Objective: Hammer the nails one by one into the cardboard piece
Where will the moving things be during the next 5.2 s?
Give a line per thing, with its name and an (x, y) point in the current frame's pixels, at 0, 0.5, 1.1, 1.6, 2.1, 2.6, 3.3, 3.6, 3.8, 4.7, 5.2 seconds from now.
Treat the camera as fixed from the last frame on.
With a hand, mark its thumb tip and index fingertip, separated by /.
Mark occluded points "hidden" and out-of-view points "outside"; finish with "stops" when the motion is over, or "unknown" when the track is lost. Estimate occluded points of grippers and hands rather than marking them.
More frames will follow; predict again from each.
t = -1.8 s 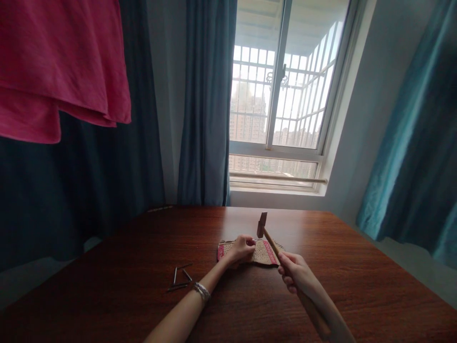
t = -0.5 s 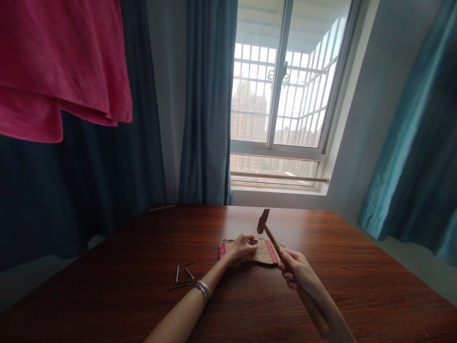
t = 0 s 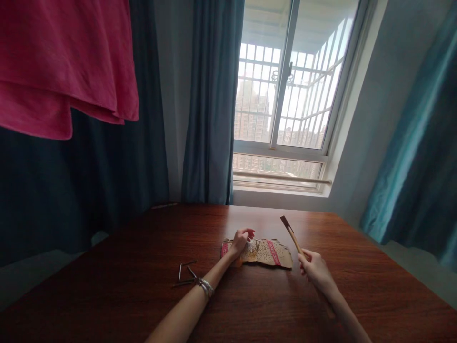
wooden-handled hammer: (303, 256) (317, 264) (317, 267) stops
dark steel nail: (180, 272) (180, 272) (180, 272) (180, 272) (180, 272) (180, 272) (181, 272) (182, 272) (183, 272) (256, 257) (259, 253)
left hand: (248, 236)/(256, 233) (249, 238)/(256, 234) (248, 239)/(255, 235) (248, 239)/(256, 235) (249, 230)/(254, 229) (206, 239)/(200, 249) (181, 273)/(179, 272) (181, 274)/(180, 277) (181, 274)/(179, 276) (256, 257)/(255, 261) (257, 255)/(258, 256)
right hand: (298, 255)/(296, 255) (313, 263)/(314, 265) (314, 266)/(320, 272) (286, 249)/(285, 247) (274, 251)/(273, 250) (279, 249)/(275, 251) (277, 255)/(273, 256) (276, 256)/(273, 257) (276, 255)/(273, 258) (260, 258)/(254, 255) (264, 252)/(259, 251)

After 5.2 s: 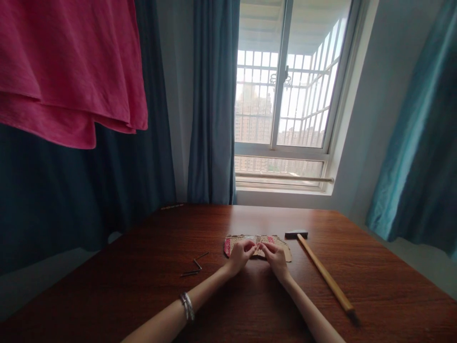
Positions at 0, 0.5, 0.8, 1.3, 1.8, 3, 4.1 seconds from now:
dark steel nail: (258, 246) (266, 238) (265, 235) (262, 238) stops
left hand: (256, 247)/(257, 248) (249, 237)/(255, 231) (252, 236)/(259, 226) (252, 240)/(260, 229) (253, 239)/(260, 231) (258, 238)/(261, 234) (262, 237)/(262, 236)
right hand: (262, 244)/(258, 244) (267, 235)/(265, 236) (266, 233)/(263, 234) (264, 236)/(261, 238) (263, 237)/(260, 239) stops

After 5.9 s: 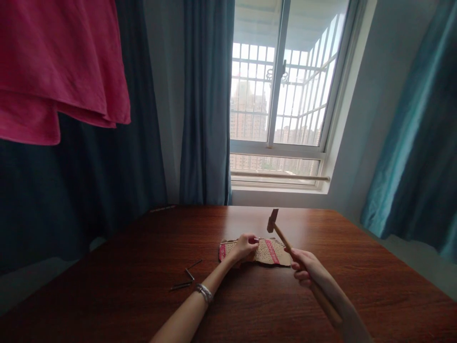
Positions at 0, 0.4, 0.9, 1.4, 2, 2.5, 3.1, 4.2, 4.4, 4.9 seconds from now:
wooden-handled hammer: (297, 260) (291, 262) (289, 263) (287, 264) (284, 262) (282, 266) (282, 268) (285, 268) (292, 261) (319, 265)
left hand: (257, 244)/(259, 244) (257, 245)/(258, 245) (256, 245)/(258, 245) (257, 245)/(257, 246) (256, 246)/(257, 247) (256, 247)/(257, 248) (256, 246)/(257, 248) (256, 247)/(257, 248) (256, 247)/(256, 247) (247, 243)/(255, 236)
right hand: (289, 249)/(287, 251) (283, 251)/(281, 255) (280, 251)/(280, 255) (279, 251)/(280, 257) (277, 251)/(277, 257) (275, 252)/(277, 260) (276, 254)/(276, 261) (277, 257)/(279, 263) (285, 254)/(282, 254) (313, 262)/(313, 264)

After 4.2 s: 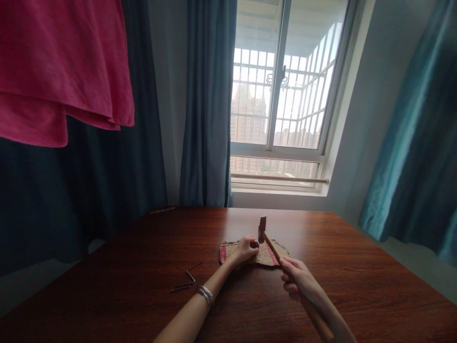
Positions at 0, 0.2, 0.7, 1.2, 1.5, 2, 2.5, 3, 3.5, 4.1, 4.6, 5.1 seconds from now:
wooden-handled hammer: (285, 269) (292, 262) (319, 267) (321, 268) (321, 269) (322, 275) stops
thin steel nail: (196, 266) (196, 266) (196, 266) (196, 266) (196, 266) (196, 266) (196, 266) (196, 266) (196, 266) (197, 264) (197, 263) (215, 247)
left hand: (256, 249)/(258, 249) (256, 248)/(257, 249) (247, 244)/(255, 237) (246, 245)/(255, 238) (247, 245)/(255, 238) (247, 245)/(255, 238) (247, 243)/(255, 239) (247, 238)/(254, 232) (209, 244)/(211, 245) (193, 264)/(196, 265) (192, 265)/(197, 264) (214, 249)/(214, 252)
right hand: (278, 258)/(279, 265) (285, 255)/(282, 256) (312, 264)/(313, 265) (317, 268)/(323, 274) (317, 271)/(323, 278) (313, 269)/(318, 267) (270, 249)/(265, 248) (269, 253)/(265, 253) (272, 252)/(267, 253) (272, 253)/(266, 253) (272, 252)/(268, 253) (276, 251)/(270, 249)

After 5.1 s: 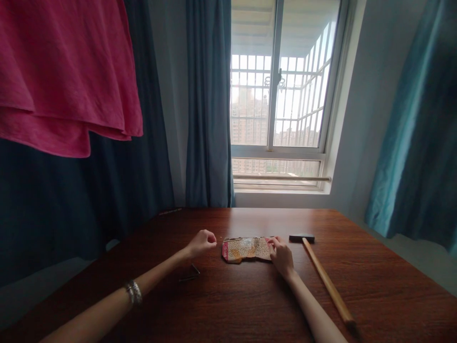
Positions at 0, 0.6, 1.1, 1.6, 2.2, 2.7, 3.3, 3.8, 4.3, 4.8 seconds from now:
thin steel nail: (218, 243) (248, 251) (249, 253) (266, 235) (261, 238) stops
left hand: (216, 244)/(216, 246) (249, 251)/(248, 254) (249, 256)/(249, 257) (245, 238)/(249, 234) (253, 238)/(259, 226) (255, 242)/(259, 230) (257, 242)/(258, 234) (259, 239)/(260, 238) stops
right hand: (273, 245)/(268, 244) (252, 249)/(248, 251) (250, 252)/(248, 253) (267, 234)/(265, 233) (262, 237)/(260, 237) (262, 238)/(260, 238) (262, 239)/(259, 239) (262, 240)/(259, 242) stops

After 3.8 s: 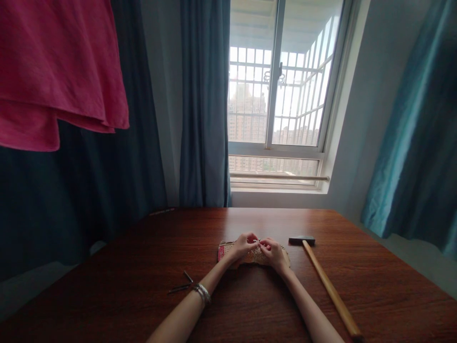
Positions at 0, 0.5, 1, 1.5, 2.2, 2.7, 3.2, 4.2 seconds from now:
wooden-handled hammer: (323, 274) (323, 274) (323, 274) (323, 274) (323, 274) (323, 274) (323, 276) (292, 270)
right hand: (261, 245)/(258, 246) (261, 245)/(258, 246) (262, 246)/(258, 247) (262, 246)/(258, 247) (262, 247)/(258, 248) (303, 255)/(303, 248) (324, 284)/(327, 289) (291, 269)/(291, 277)

